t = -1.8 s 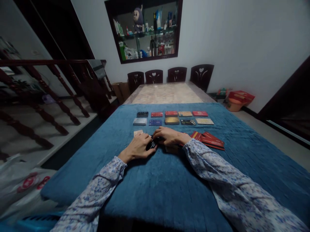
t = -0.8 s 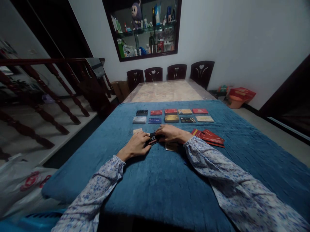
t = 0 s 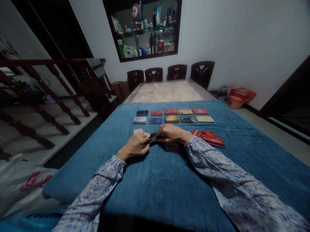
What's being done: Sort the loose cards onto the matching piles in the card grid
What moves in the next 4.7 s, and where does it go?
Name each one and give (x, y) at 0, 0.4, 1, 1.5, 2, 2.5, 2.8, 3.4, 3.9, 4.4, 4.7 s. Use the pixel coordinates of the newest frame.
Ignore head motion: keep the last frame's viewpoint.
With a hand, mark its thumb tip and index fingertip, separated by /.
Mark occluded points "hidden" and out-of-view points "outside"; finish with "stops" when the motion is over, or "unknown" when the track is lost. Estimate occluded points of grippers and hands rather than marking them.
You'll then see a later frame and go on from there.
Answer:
black card with white text: (153, 137) (152, 137) (150, 134) (150, 133) (151, 132) (150, 132) (150, 133) (147, 125) (144, 115) (143, 112) (143, 111)
left hand: (148, 144)/(148, 146) (144, 139)/(149, 138) (142, 135)/(148, 130) (143, 136)/(148, 130) (144, 137)/(149, 129) (145, 139)/(149, 128) (145, 138)/(149, 130) (141, 130)/(145, 124) (138, 122)/(143, 117) (138, 116)/(141, 113) (138, 115)/(141, 112)
right hand: (160, 140)/(158, 140) (158, 134)/(157, 136) (157, 130)/(152, 128) (158, 131)/(152, 127) (157, 136)/(152, 128) (157, 136)/(153, 128) (157, 137)/(154, 129) (154, 130)/(152, 124) (150, 121)/(150, 117) (149, 115)/(149, 112) (149, 115)/(148, 112)

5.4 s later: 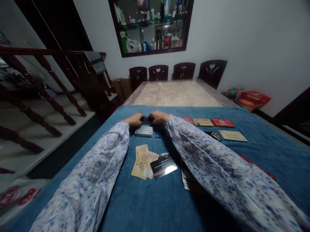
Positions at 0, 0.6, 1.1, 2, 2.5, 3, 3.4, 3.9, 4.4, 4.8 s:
black card with white text and pink stripe: (164, 166) (164, 166) (164, 166) (164, 166) (164, 166) (161, 163) (161, 165) (160, 167) (162, 164) (160, 160)
left hand: (140, 123)/(145, 121) (138, 124)/(145, 120) (137, 124)/(144, 116) (143, 133)/(145, 136) (148, 149)/(150, 152) (159, 167)/(156, 162) (157, 176)/(160, 161) (157, 173)/(157, 167) (154, 166)/(156, 166) (152, 161)/(155, 160)
right hand: (154, 123)/(150, 120) (153, 124)/(149, 120) (154, 123)/(150, 119) (158, 128)/(157, 127) (167, 140)/(165, 140) (168, 159)/(161, 154) (170, 168)/(160, 158) (170, 166)/(162, 160) (170, 161)/(165, 161) (168, 154)/(166, 157)

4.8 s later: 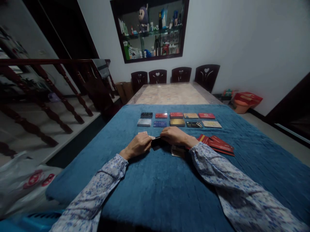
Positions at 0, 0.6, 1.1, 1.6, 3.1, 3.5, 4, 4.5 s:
black card with white text and pink stripe: (156, 139) (155, 137) (155, 136) (154, 136) (150, 124) (147, 117) (146, 114) (146, 114)
left hand: (151, 142)/(153, 142) (148, 140)/(154, 135) (148, 142)/(153, 133) (150, 142)/(153, 132) (143, 130)/(148, 123) (142, 123)/(146, 119) (140, 119)/(144, 116) (141, 118)/(144, 115)
right hand: (162, 138)/(161, 140) (162, 136)/(158, 133) (162, 138)/(154, 132) (161, 141)/(154, 133) (156, 129)/(155, 124) (153, 122)/(152, 119) (151, 118)/(151, 115) (151, 117)/(150, 114)

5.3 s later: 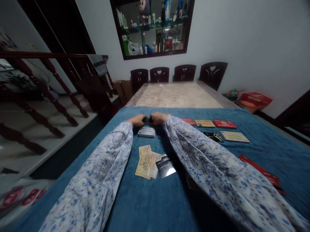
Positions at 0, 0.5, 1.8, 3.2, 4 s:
yellow card with printed text: (145, 166) (145, 166) (147, 162) (144, 155) (143, 151)
left hand: (142, 124)/(147, 121) (140, 124)/(145, 118) (147, 156)/(142, 156) (139, 161)/(139, 161) (134, 154)/(138, 156)
right hand: (155, 124)/(151, 121) (155, 124)/(151, 121) (156, 142)/(151, 142) (152, 157)/(150, 156) (151, 150)/(152, 153)

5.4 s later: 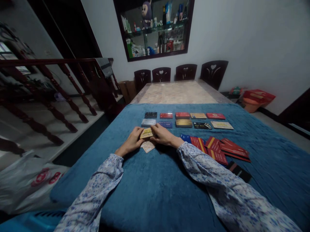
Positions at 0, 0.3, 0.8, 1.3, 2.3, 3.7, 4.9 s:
yellow card with printed text: (147, 133) (147, 133) (147, 134) (151, 134) (183, 129) (220, 121) (219, 122)
left hand: (144, 139)/(147, 131) (145, 140)/(147, 131) (145, 139)/(147, 133) (147, 139)/(149, 134) (175, 135)/(176, 131) (211, 125)/(210, 124) (211, 125)/(211, 127)
right hand: (151, 138)/(150, 132) (151, 137)/(151, 133) (152, 139)/(153, 135) (158, 137)/(157, 134) (189, 133)/(190, 132) (226, 125)/(223, 124) (224, 125)/(223, 127)

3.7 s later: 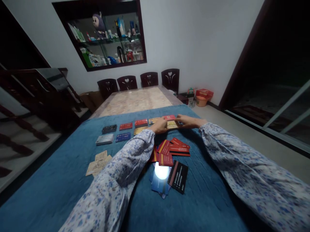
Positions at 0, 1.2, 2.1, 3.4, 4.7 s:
left hand: (167, 129)/(166, 128) (167, 129)/(168, 130) (165, 130)/(167, 131) (172, 152)/(173, 152) (168, 144)/(172, 148)
right hand: (178, 127)/(176, 126) (177, 126)/(177, 128) (178, 127)/(177, 128) (180, 145)/(177, 145) (182, 146)/(177, 145)

